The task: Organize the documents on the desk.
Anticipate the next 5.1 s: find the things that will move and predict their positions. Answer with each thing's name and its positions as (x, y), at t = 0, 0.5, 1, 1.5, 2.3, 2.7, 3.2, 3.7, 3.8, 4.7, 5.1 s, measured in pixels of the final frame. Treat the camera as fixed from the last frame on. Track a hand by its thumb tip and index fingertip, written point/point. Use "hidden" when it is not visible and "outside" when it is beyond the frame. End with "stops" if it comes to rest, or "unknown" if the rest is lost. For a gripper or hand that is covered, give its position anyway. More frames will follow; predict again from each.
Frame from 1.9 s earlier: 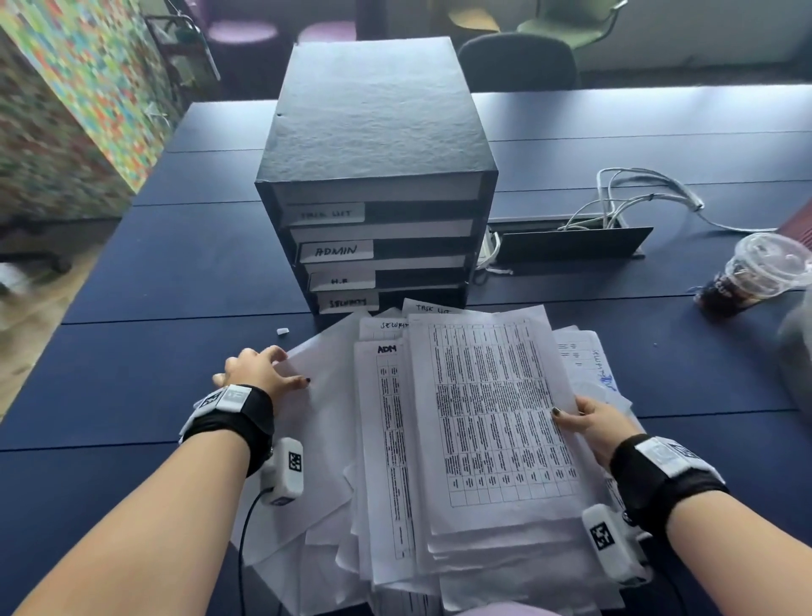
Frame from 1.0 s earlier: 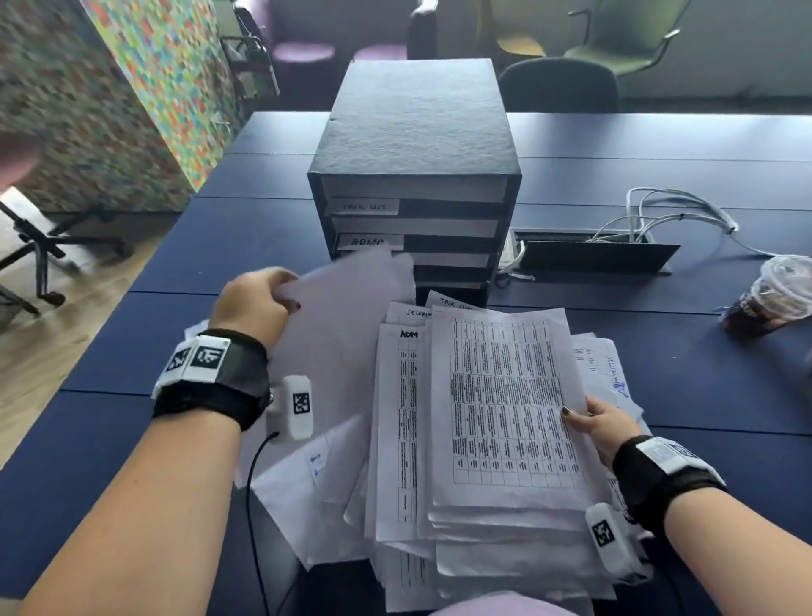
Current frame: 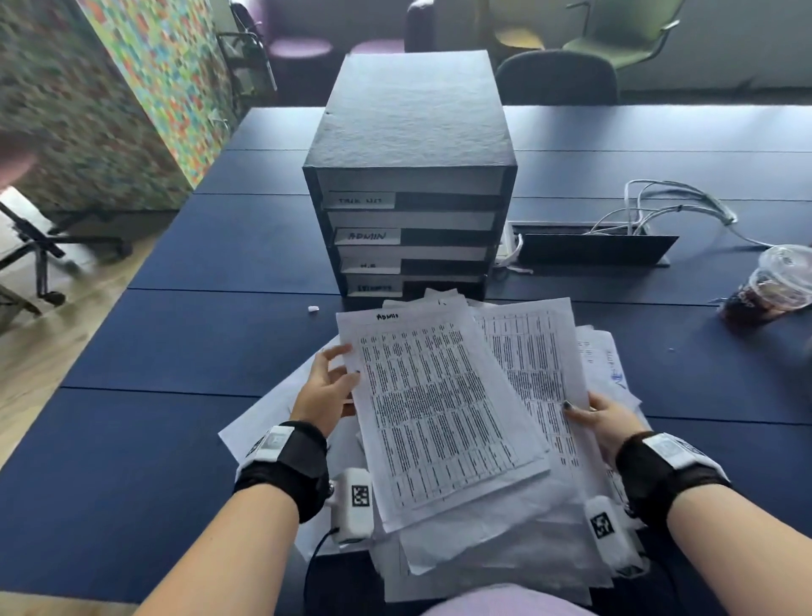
stack of printed H.R. documents: (539, 381) (548, 388) (511, 383) (506, 407) (509, 408) (509, 408) (538, 385) (537, 383) (539, 390) (518, 446) (505, 428)
printed sheets headed Admin: (438, 413) (373, 407) (400, 407) (403, 425) stops
H.R. sheet with red mark: hidden hidden (331, 388) (335, 409) (334, 388) (399, 241) (439, 409) (434, 422) (431, 445) (474, 418) (498, 399)
left hand: (354, 377)/(354, 350) (292, 357)/(308, 344) (372, 375)/(387, 355) (322, 389)/(299, 387) (299, 313)/(307, 309) (318, 221)/(317, 216) (326, 390)/(346, 368) (319, 383)/(343, 367) (316, 381)/(345, 365) (386, 346)/(387, 332) (340, 397)/(338, 389)
right hand: (562, 409)/(557, 397) (595, 379)/(595, 373) (552, 379)/(555, 371) (553, 404)/(552, 402) (555, 407)/(556, 400) (556, 409)/(555, 401) (561, 412)/(560, 400) (562, 407)/(560, 394) (564, 407)/(559, 392) (535, 406)/(533, 391) (560, 407)/(558, 393)

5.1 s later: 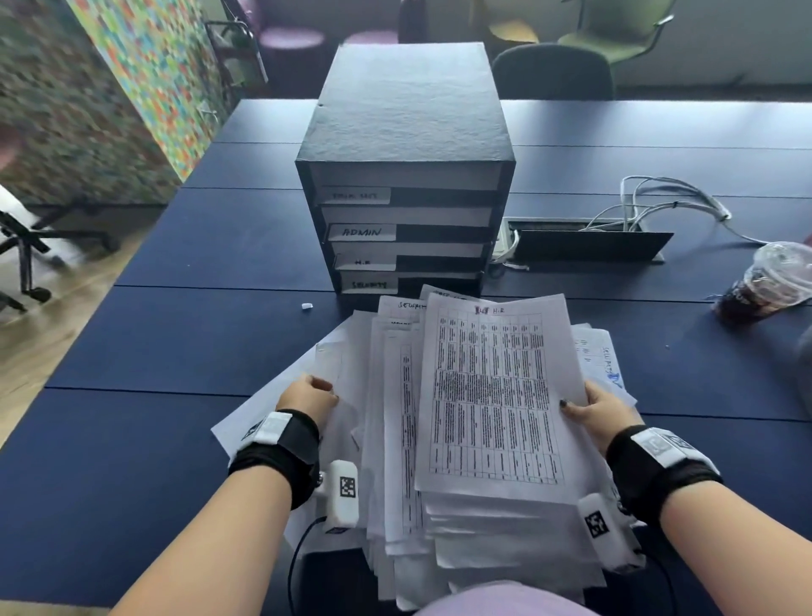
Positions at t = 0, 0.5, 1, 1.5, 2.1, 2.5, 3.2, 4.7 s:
stack of printed H.R. documents: (501, 425) (502, 427) (502, 425) (546, 418) (543, 413) (545, 397) (502, 430) (547, 411)
H.R. sheet with red mark: (495, 396) (495, 398) (497, 396) (547, 379) (547, 374) (546, 364) (498, 400) (547, 391)
printed sheet headed Security: (345, 406) (354, 406) (388, 320) (468, 411) (433, 391) (361, 353) (402, 424) (402, 424)
H.R. sheet with black scribble: hidden hidden hidden (340, 372) (340, 372) (342, 384) (344, 403) (404, 387)
left hand: (336, 396)/(333, 387) (342, 385)/(336, 395) (404, 317)/(384, 336) (452, 376)/(452, 383) (340, 374)/(348, 366) (272, 364)/(286, 354) (310, 393)/(311, 384) (303, 259)/(308, 276)
right hand: (557, 405)/(554, 390) (558, 404)/(556, 393) (560, 402)/(558, 388) (561, 398)/(560, 382) (576, 390)/(561, 365) (599, 369)/(606, 361) (563, 412)/(558, 395) (564, 401)/(561, 388)

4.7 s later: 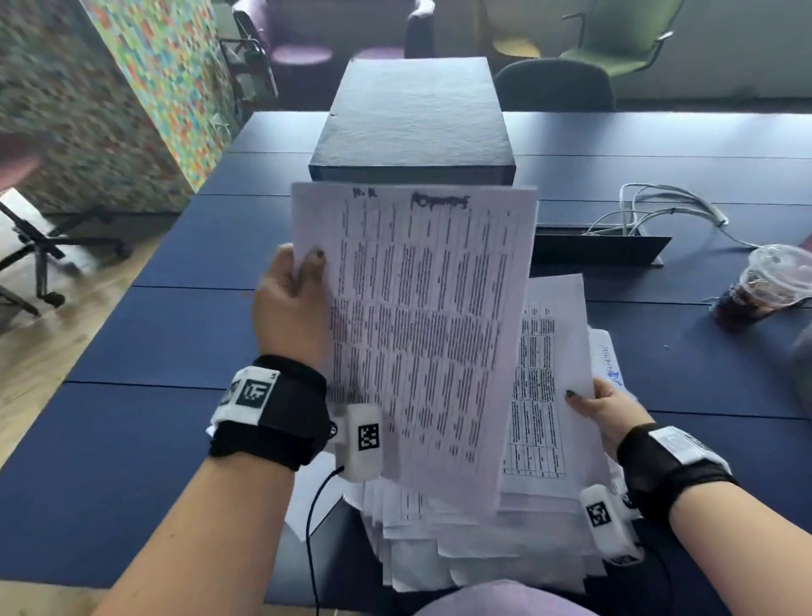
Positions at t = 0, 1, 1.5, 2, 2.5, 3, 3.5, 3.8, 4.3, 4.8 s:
stack of printed H.R. documents: (548, 406) (481, 426) (495, 425) (501, 426) (503, 428) (504, 445) (542, 427) (544, 426) (555, 399) (522, 375)
H.R. sheet with black scribble: (412, 337) (478, 400) (492, 403) (499, 402) (501, 405) (504, 424) (535, 381) (536, 380) (555, 371) (521, 345)
printed sheet headed Task List: hidden hidden (349, 417) (365, 393) (369, 335) (495, 372) (429, 404) (433, 405) (387, 411) (407, 418)
left hand: (317, 254)/(321, 270) (392, 343)/(395, 344) (356, 397)/(333, 390) (369, 350)/(357, 370) (359, 271)/(354, 299) (422, 376)/(426, 369) (303, 372)/(328, 352) (336, 372)/(332, 362) (289, 360)/(307, 352) (357, 341)/(375, 326)
right hand: (564, 397)/(561, 384) (528, 384)/(526, 376) (546, 408)/(546, 396) (549, 412)/(549, 396) (552, 412)/(551, 395) (545, 411)/(555, 395) (556, 414)/(552, 392) (558, 413)/(552, 391) (608, 382)/(606, 358) (583, 354)/(575, 328)

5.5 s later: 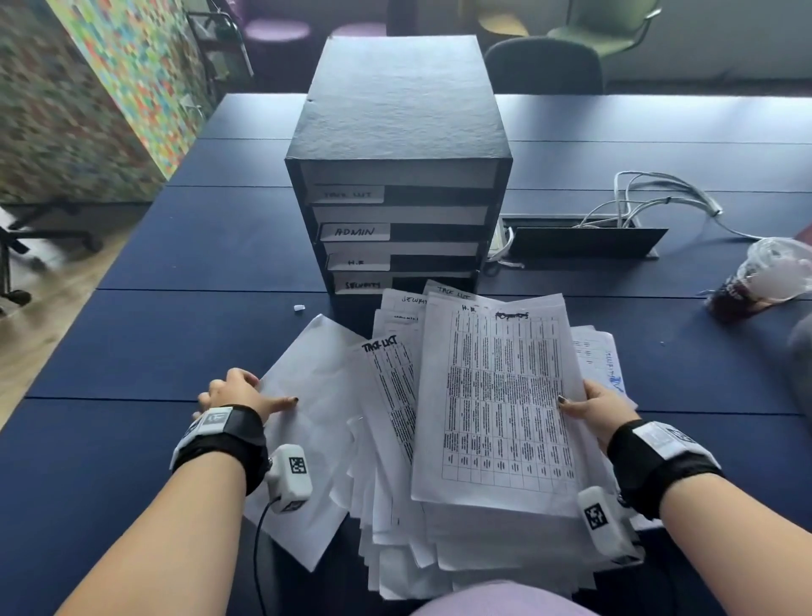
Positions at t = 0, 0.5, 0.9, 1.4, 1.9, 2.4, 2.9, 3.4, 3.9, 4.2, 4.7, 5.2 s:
stack of printed H.R. documents: (500, 419) (499, 418) (504, 426) (542, 402) (545, 369) (510, 303) (470, 342) (482, 322) (479, 319) (478, 319) (475, 320) (470, 341)
H.R. sheet with black scribble: (497, 400) (497, 403) (500, 406) (537, 382) (541, 343) (497, 293) (457, 336) (462, 321) (459, 318) (458, 324) (455, 321) (457, 338)
printed sheet headed Task List: (311, 419) (306, 335) (502, 293) (435, 412) (370, 402) (437, 437) stops
left hand: (295, 401)/(259, 392) (256, 293)/(260, 300) (375, 324)/(393, 318) (340, 392)/(363, 377) (282, 382)/(305, 347) (333, 345)/(338, 319) (371, 316)/(369, 301) (359, 302)/(356, 282) (376, 317)/(350, 279) (361, 303)/(350, 283) (356, 324)/(357, 303) (376, 299)/(370, 281)
right hand: (556, 406)/(550, 388) (556, 404)/(552, 386) (558, 408)/(552, 389) (558, 408)/(555, 388) (608, 341)/(604, 328) (577, 246)/(565, 237) (526, 297)/(529, 269) (598, 329)/(606, 297) (568, 343)/(582, 323) (572, 325)/(588, 306) (568, 320)/(585, 297) (535, 321)/(544, 318)

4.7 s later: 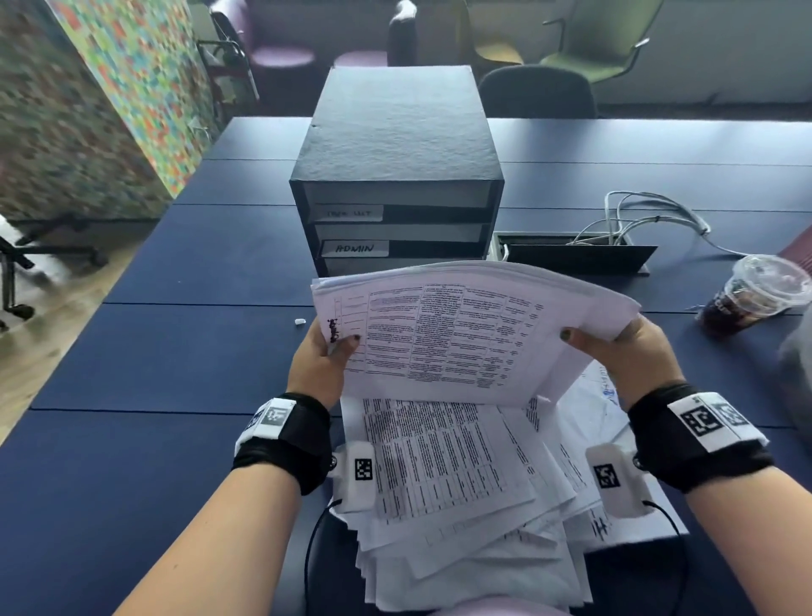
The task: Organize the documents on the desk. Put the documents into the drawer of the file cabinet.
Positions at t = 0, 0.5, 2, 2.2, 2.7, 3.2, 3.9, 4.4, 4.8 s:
stack of printed H.R. documents: (469, 333) (461, 353) (387, 303) (387, 283) (383, 263) (383, 253) (384, 259) (404, 263) (404, 263)
H.R. sheet with black scribble: (450, 334) (451, 349) (395, 293) (397, 286) hidden hidden hidden hidden hidden
left hand: (355, 336)/(356, 316) (374, 312)/(368, 295) (336, 327)/(339, 326) (343, 299)/(344, 305) (344, 279)/(347, 285) (336, 294)/(355, 283) (373, 284)/(368, 266) (347, 325)/(358, 313) (342, 360)/(355, 353)
right hand: (559, 332)/(574, 310) (526, 333)/(535, 331) (445, 314)/(446, 327) (455, 324)/(457, 325) (443, 282)/(459, 275) (446, 294)/(441, 285) (406, 281)/(421, 267) (437, 333)/(441, 300) (474, 392)/(478, 346)

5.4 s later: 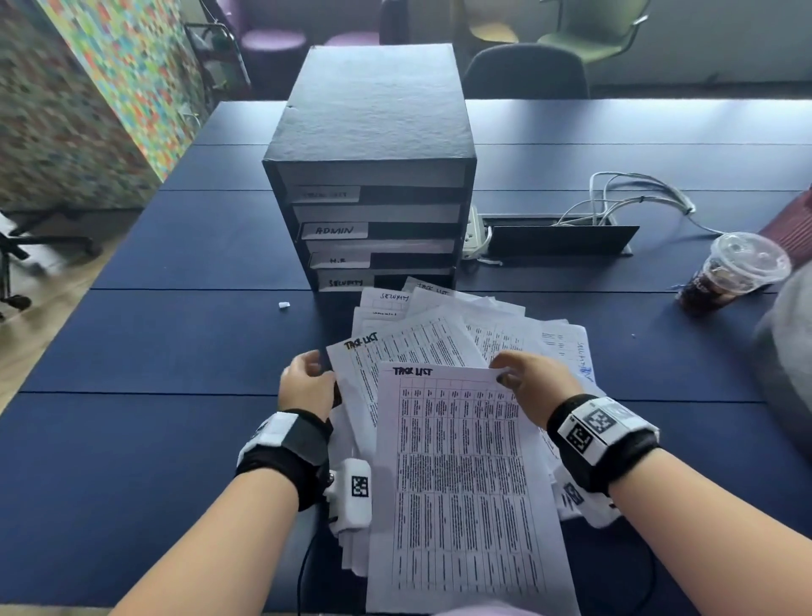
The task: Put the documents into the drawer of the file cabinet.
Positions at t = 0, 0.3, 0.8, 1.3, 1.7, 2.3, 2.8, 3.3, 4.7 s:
printed sheets headed Admin: hidden hidden hidden (361, 422) (361, 422) (361, 422) (361, 422) (361, 422) (426, 305)
printed sheet headed Security: (495, 333) (495, 333) (495, 333) (446, 341) (413, 311) (418, 333) (396, 324) (402, 306) hidden
printed sheet headed Task List: (406, 353) (406, 344) (369, 426) (390, 449) hidden hidden hidden hidden hidden
printed sheet headed Task List: (463, 483) (461, 470) (469, 454) (481, 484) (499, 462) (477, 448) (477, 421) (491, 430) (480, 459)
left hand: (334, 369)/(329, 354) (353, 369)/(349, 368) (371, 386)/(406, 366) (390, 385)/(387, 370) (342, 334)/(349, 334) (395, 344)/(400, 338) (381, 391)/(366, 373) (356, 345)/(380, 344) (372, 370)/(395, 359)
right hand: (501, 372)/(486, 368) (494, 357)/(478, 353) (489, 336)/(477, 324) (502, 382)/(485, 373) (528, 355)/(519, 355) (476, 335)/(469, 338) (525, 347)/(536, 355) (516, 322)/(506, 322) (512, 354)/(498, 338)

